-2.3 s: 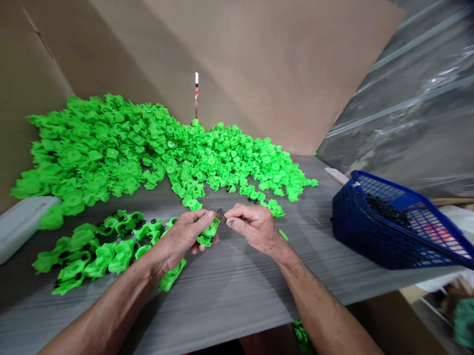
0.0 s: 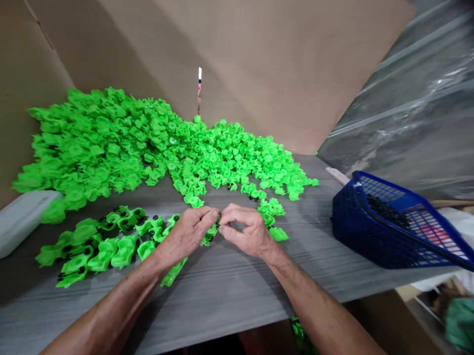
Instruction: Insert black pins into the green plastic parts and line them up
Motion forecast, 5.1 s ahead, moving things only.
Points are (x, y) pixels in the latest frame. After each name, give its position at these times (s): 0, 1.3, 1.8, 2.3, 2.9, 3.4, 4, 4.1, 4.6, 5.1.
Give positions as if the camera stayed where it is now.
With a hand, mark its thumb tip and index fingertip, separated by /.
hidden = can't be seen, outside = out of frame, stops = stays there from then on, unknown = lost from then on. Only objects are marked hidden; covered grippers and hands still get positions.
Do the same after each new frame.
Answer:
green plastic part: (210, 234) (178, 239) hidden hidden hidden hidden hidden hidden hidden hidden
green plastic part: hidden (195, 192) (214, 229) (211, 223) stops
black pin: hidden hidden hidden (230, 201) (217, 214) (227, 209) (216, 222) stops
left hand: (218, 212)/(219, 225) (193, 205)/(196, 207) (228, 215)/(225, 215) (212, 214)/(216, 211) (218, 208)/(221, 219) (219, 209)/(219, 217) (220, 208)/(218, 220) (221, 208)/(216, 220) (221, 208)/(215, 221) (222, 209)/(220, 219)
right hand: (224, 225)/(222, 228) (274, 198)/(268, 197) (253, 201)/(249, 201) (235, 208)/(229, 210) (222, 220)/(218, 223) (229, 212)/(228, 212) (219, 224)/(216, 226) stops

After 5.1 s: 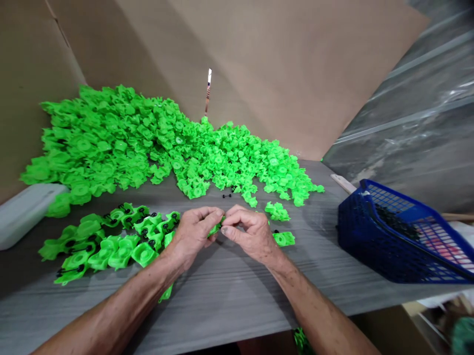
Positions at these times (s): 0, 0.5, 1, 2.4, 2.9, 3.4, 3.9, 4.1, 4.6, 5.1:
green plastic part: (216, 228) (216, 229) (210, 218) (215, 231) (212, 232) (214, 233) (213, 233) (213, 235) (205, 236) (198, 237)
black pin: (227, 195) (227, 195) (224, 190) (225, 215) (221, 225) hidden hidden hidden hidden hidden
left hand: (228, 211)/(225, 221) (226, 211)/(225, 214) (219, 220)/(212, 213) (225, 205)/(223, 224) (226, 206)/(222, 224) (231, 211)/(219, 225) (228, 210)/(218, 221) (228, 212)/(219, 222) (219, 221)/(218, 224) (211, 241)/(213, 232)
right hand: (222, 228)/(222, 231) (226, 223)/(225, 227) (232, 195)/(228, 195) (229, 225)/(228, 224) (223, 230)/(219, 233) (221, 234)/(222, 234) (221, 230)/(221, 231) (222, 230)/(222, 232) (222, 226)/(221, 228) (231, 219)/(227, 223)

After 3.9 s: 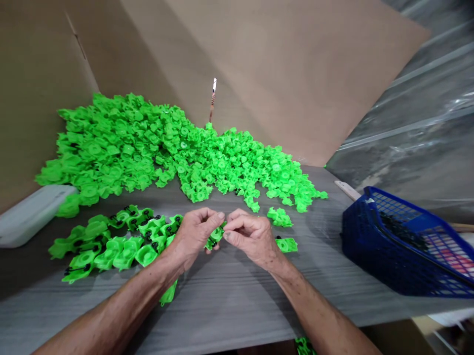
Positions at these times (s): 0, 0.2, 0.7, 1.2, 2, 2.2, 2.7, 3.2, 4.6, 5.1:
green plastic part: (216, 237) (215, 239) (207, 239) (200, 240) (179, 239) (179, 239) hidden hidden hidden hidden
green plastic part: hidden hidden hidden hidden (273, 248) (270, 248) (231, 228) (220, 230) stops
green plastic part: hidden hidden hidden hidden (259, 223) (252, 225) (242, 224) stops
black pin: hidden hidden hidden hidden hidden hidden (249, 218) (235, 216) (221, 236) (223, 229)
left hand: (231, 214)/(221, 225) (230, 216)/(221, 226) (221, 225)/(220, 227) (213, 244)/(215, 236) (256, 270)/(258, 255) (273, 274)/(277, 250) (234, 234)/(234, 227) (221, 220)/(221, 220) (231, 219)/(223, 221) (226, 235)/(217, 221)
right hand: (224, 234)/(223, 235) (224, 234)/(225, 236) (225, 230)/(223, 232) (233, 223)/(229, 227) (271, 220)/(261, 215) (261, 221)/(251, 220) (257, 224)/(251, 225) (236, 225)/(237, 229) (222, 236)/(221, 243) (280, 243)/(272, 231)

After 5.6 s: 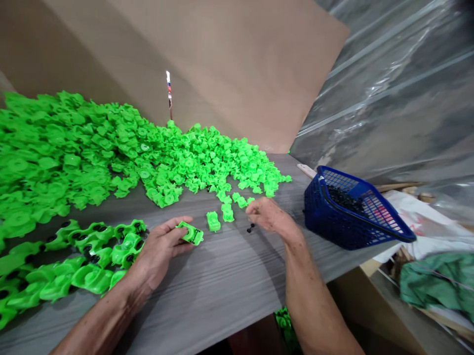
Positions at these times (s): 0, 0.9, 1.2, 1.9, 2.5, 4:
green plastic part: (190, 234) (190, 239) (187, 241) (187, 244) (187, 243) (192, 241)
green plastic part: (213, 221) hidden hidden hidden hidden (190, 218)
left hand: (193, 227)/(192, 219) (197, 224)/(201, 225) (190, 217)/(199, 239) (196, 221)/(196, 242) (193, 224)/(191, 245) (191, 244)/(195, 227)

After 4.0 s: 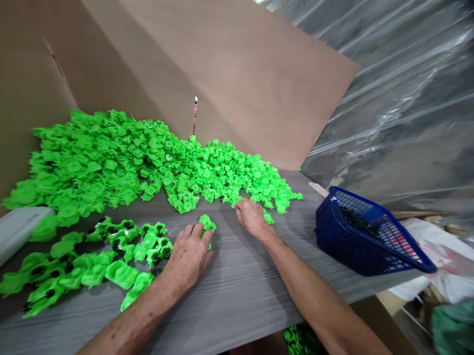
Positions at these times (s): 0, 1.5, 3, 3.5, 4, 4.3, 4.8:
green plastic part: (209, 246) (209, 235) (206, 249) stops
green plastic part: (207, 224) (208, 222) (205, 223) (203, 229) (201, 231) (204, 229) (208, 227)
black pin: (234, 205) (217, 227) (213, 228) (212, 232) hidden hidden hidden
left hand: (207, 249)/(211, 233) (210, 238)/(213, 230) (201, 229)/(204, 212) (204, 222)/(208, 216) (207, 219)/(210, 220) (212, 220)/(212, 222) (212, 220)/(211, 220)
right hand: (237, 209)/(233, 210) (219, 231)/(211, 228) (214, 231)/(214, 232) (214, 228)/(214, 232) (210, 233)/(208, 236) stops

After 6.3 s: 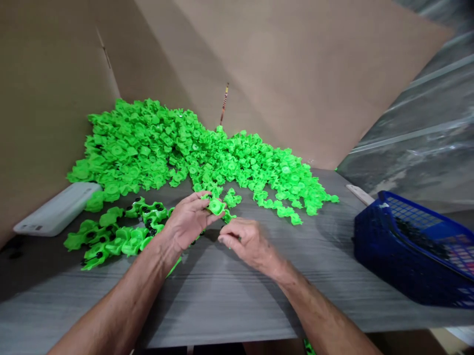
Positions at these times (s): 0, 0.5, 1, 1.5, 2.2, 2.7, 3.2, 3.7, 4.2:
green plastic part: (216, 206) (220, 211) (227, 214) (228, 214) (229, 214) (230, 215) (228, 219) stops
black pin: hidden (240, 212) (231, 211) (231, 213) (231, 214) (239, 208) (248, 203) (235, 218) hidden
left hand: (213, 201)/(211, 194) (219, 209)/(215, 204) (230, 217)/(235, 205) (232, 229)/(240, 206) (241, 224)/(240, 205) (241, 224)/(240, 206) (231, 210)/(233, 206) (236, 208)/(234, 208) (240, 212)/(233, 210)
right hand: (220, 234)/(222, 242) (243, 216)/(240, 217) (238, 220)/(227, 224) (238, 221)/(232, 227) (240, 221)/(231, 228) (244, 219)/(233, 221) (252, 213)/(248, 212) (240, 222)/(230, 226) (235, 224)/(231, 228)

